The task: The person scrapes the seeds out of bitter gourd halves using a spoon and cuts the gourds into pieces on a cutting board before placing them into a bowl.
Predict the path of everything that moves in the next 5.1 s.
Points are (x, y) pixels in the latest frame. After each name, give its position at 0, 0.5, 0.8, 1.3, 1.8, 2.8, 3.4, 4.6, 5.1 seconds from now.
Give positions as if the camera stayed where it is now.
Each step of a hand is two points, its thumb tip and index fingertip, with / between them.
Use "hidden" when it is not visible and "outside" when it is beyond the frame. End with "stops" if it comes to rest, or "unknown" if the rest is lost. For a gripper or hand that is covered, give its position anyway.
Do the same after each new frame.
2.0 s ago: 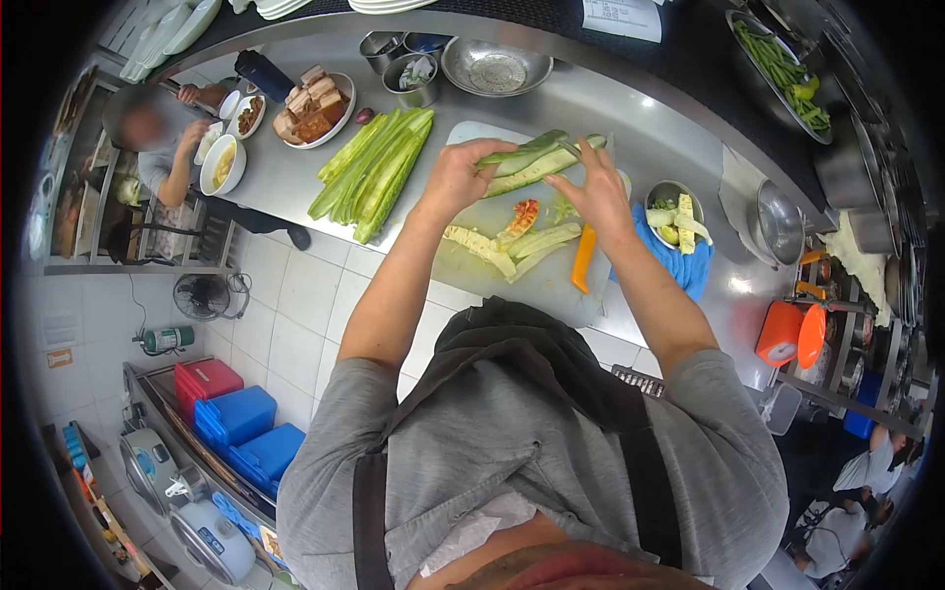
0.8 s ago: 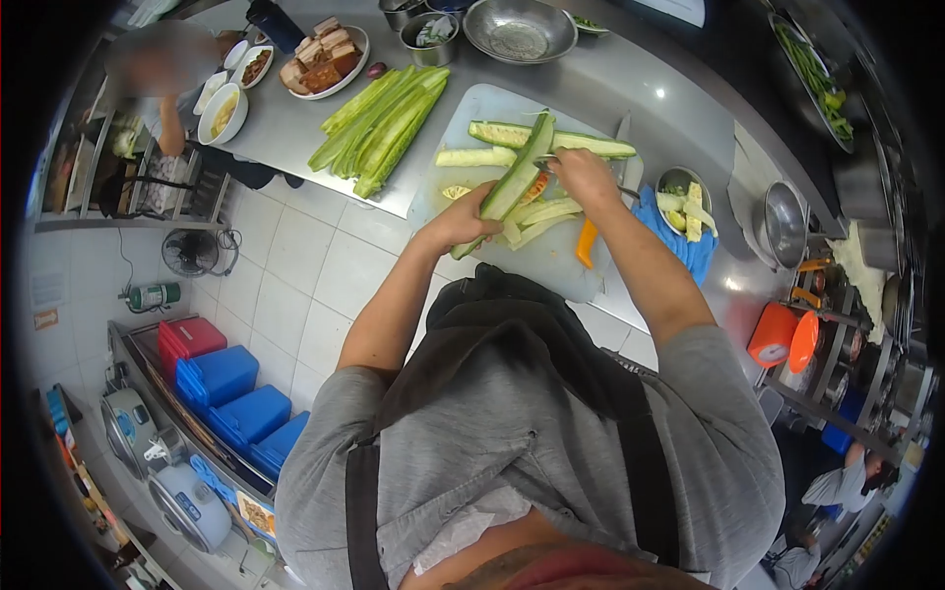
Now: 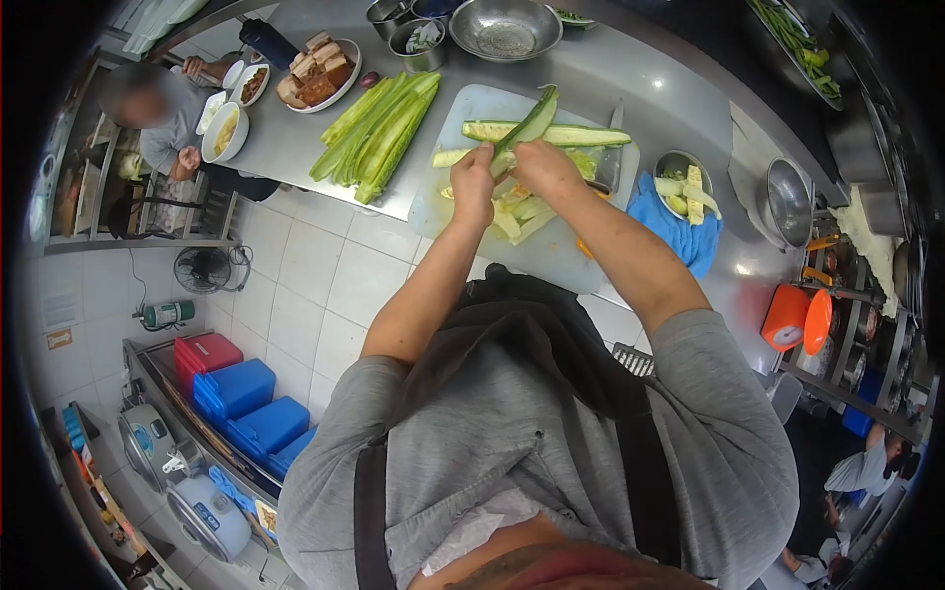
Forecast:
long green gourd half: (517, 139) (515, 131) (488, 137) (468, 184) (449, 194) (494, 122) (492, 170) (466, 187) (441, 127)
metal spoon: (588, 183) (578, 198) (623, 192) (571, 153) (534, 139) (576, 162) (593, 192) (590, 140) (557, 172)
left hand: (491, 148)/(496, 143) (493, 140)/(501, 140) (441, 178)/(448, 165) (423, 214)/(412, 216) (412, 221)/(401, 227) (490, 100)/(480, 74) (459, 193)/(462, 192) (420, 213)/(418, 216) (422, 179)/(424, 171)
right hand: (524, 167)/(523, 164) (499, 195)/(501, 180) (574, 177)/(577, 160) (539, 142)/(558, 146) (474, 169)/(496, 163) (487, 150)/(505, 130) (564, 196)/(568, 184) (532, 152)/(551, 151) (524, 184)/(546, 181)

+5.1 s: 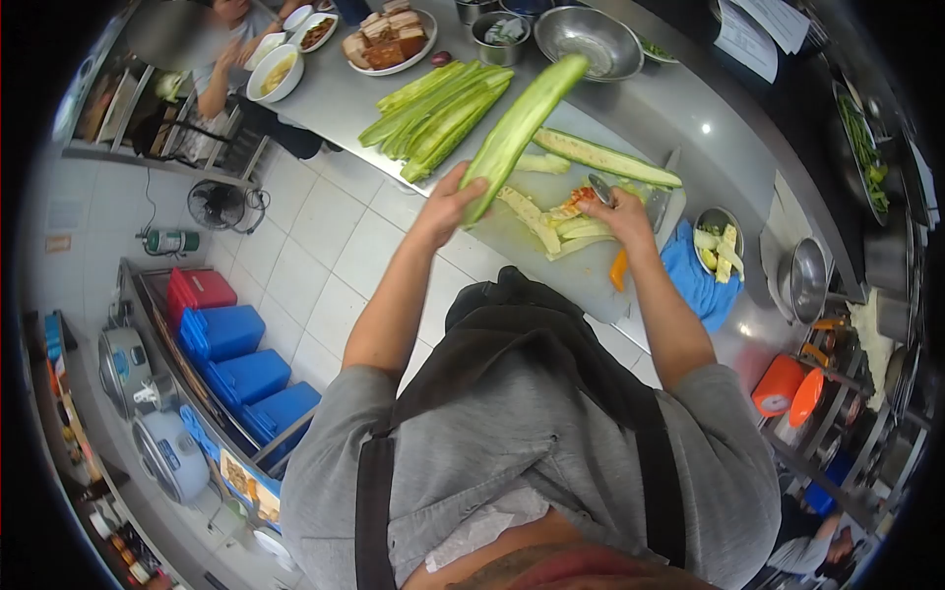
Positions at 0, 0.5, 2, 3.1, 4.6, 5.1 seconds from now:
long green gourd half: (517, 130) (513, 109) (462, 110) stops
long green gourd half: (608, 159) (608, 159) (625, 172) (623, 154) (571, 112) (529, 154)
metal spoon: (610, 202) (572, 202) (645, 199) (623, 197) (662, 188) (581, 163)
left hand: (486, 177)/(486, 168) (518, 143)/(505, 131) (563, 191)/(565, 170) (547, 129)/(560, 148) (536, 172)/(529, 143) (517, 208)/(516, 174)
right hand: (577, 206)/(597, 207) (544, 199)/(550, 205) (644, 203)/(645, 204) (557, 188)/(570, 175) (575, 116)/(583, 107) (564, 152)/(565, 156)

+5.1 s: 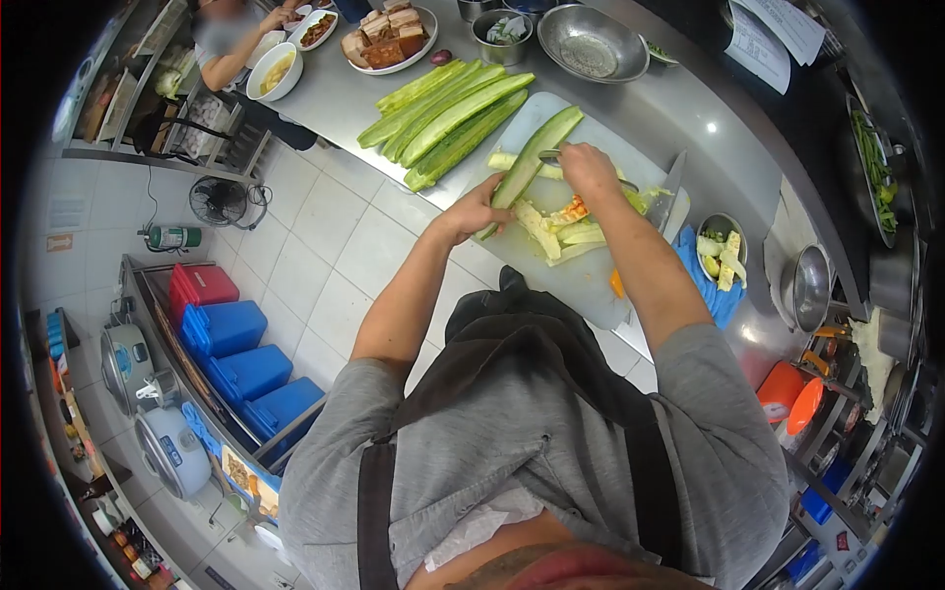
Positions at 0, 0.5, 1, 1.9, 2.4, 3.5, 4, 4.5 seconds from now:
long green gourd half: (529, 162) (537, 140) (537, 136) (540, 156) (553, 154) (586, 168) (543, 174) (538, 169)
metal spoon: (583, 168) (589, 196) (578, 210) (607, 154) (676, 163) (671, 233) (649, 185) (677, 157)
left hand: (516, 214)/(516, 178) (514, 191)/(512, 161) (476, 141)/(499, 151) (502, 164)/(493, 160) (502, 160)/(495, 150) (564, 195)/(573, 183) (525, 188)/(527, 181) (518, 181)/(513, 176)
right hand: (565, 156)/(567, 161) (534, 186)/(525, 179) (514, 195)/(518, 195) (546, 158)/(543, 150) (631, 153)/(634, 146) (660, 232)/(665, 219) (586, 171)/(589, 162) (629, 149)/(634, 142)

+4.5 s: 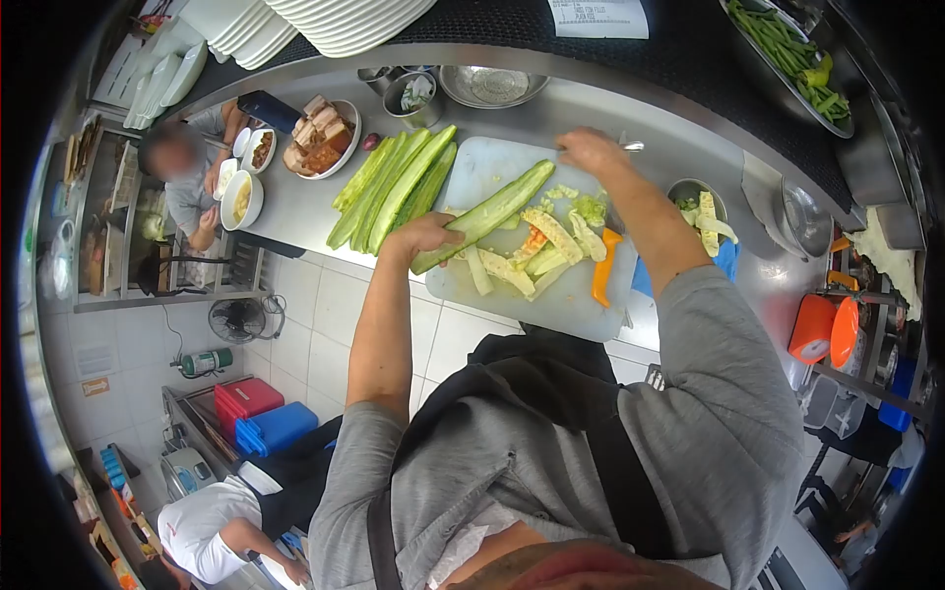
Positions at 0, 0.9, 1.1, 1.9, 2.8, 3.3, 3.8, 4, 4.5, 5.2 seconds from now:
long green gourd half: (487, 215) (420, 210) stops
metal spoon: (611, 146) (595, 285) (627, 309) (708, 318) (755, 310) stops
orange-handled knife: (611, 233) (611, 233) (611, 233) (611, 233) (614, 232) (597, 280) (571, 291) (569, 292) (672, 343) (629, 275)
pile of pale gourd pulp and seeds: (537, 251) (551, 253) (557, 250) (542, 249) (565, 235) (542, 222) (562, 230) (567, 233) (709, 220) (697, 215)
pale strip of gourd pulp: (478, 271) (478, 271) (478, 271) (478, 271) (478, 271) (478, 271) (478, 271) (478, 271) (478, 271) (541, 292)
left hand: (464, 239)/(463, 233) (559, 266)/(556, 230) (581, 252)/(579, 230) (510, 287)/(482, 259) (568, 270)/(557, 225) (534, 231)/(528, 186) (576, 236)/(563, 197) (577, 228)/(574, 196) (708, 218)/(715, 197) (569, 277)/(576, 255)
right hand: (563, 160)/(565, 151) (586, 280)/(584, 289) (621, 303)/(619, 308) (716, 312)/(734, 289) (598, 279)/(614, 239) (602, 324)/(610, 291) (563, 330)/(583, 298) (567, 330)/(584, 297) (669, 385)/(680, 352) (634, 320)/(648, 292)

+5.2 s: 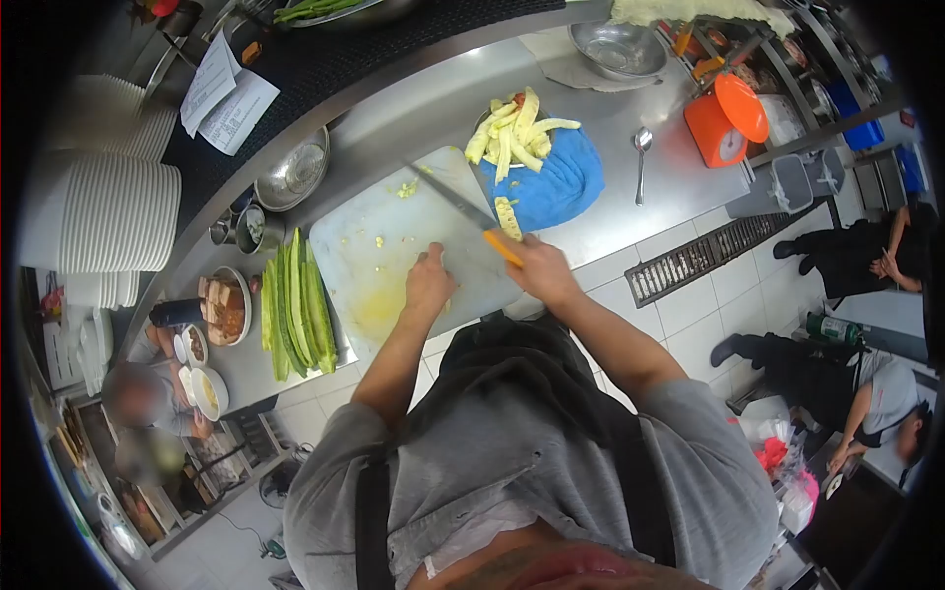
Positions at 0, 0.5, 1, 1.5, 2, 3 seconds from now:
metal spoon: (641, 161) (641, 161) (641, 161) (645, 155) (642, 170) (554, 273)
orange-handled knife: (489, 232) (451, 241) stops
pale strip of gourd pulp: (508, 218) (513, 244) (556, 195) hidden hidden hidden
pale strip of gourd pulp: (446, 298) (452, 151) hidden hidden hidden hidden
left hand: (447, 273)/(439, 251) (452, 147)/(443, 114) (462, 230)/(453, 206) (511, 333)/(506, 316) (337, 330)/(332, 301) (68, 311)/(80, 312)
right hand: (511, 265)/(504, 234) (511, 228)/(522, 228) (548, 189)/(549, 187) (636, 161)/(651, 163) (641, 176)/(644, 179) (551, 279)/(560, 296)

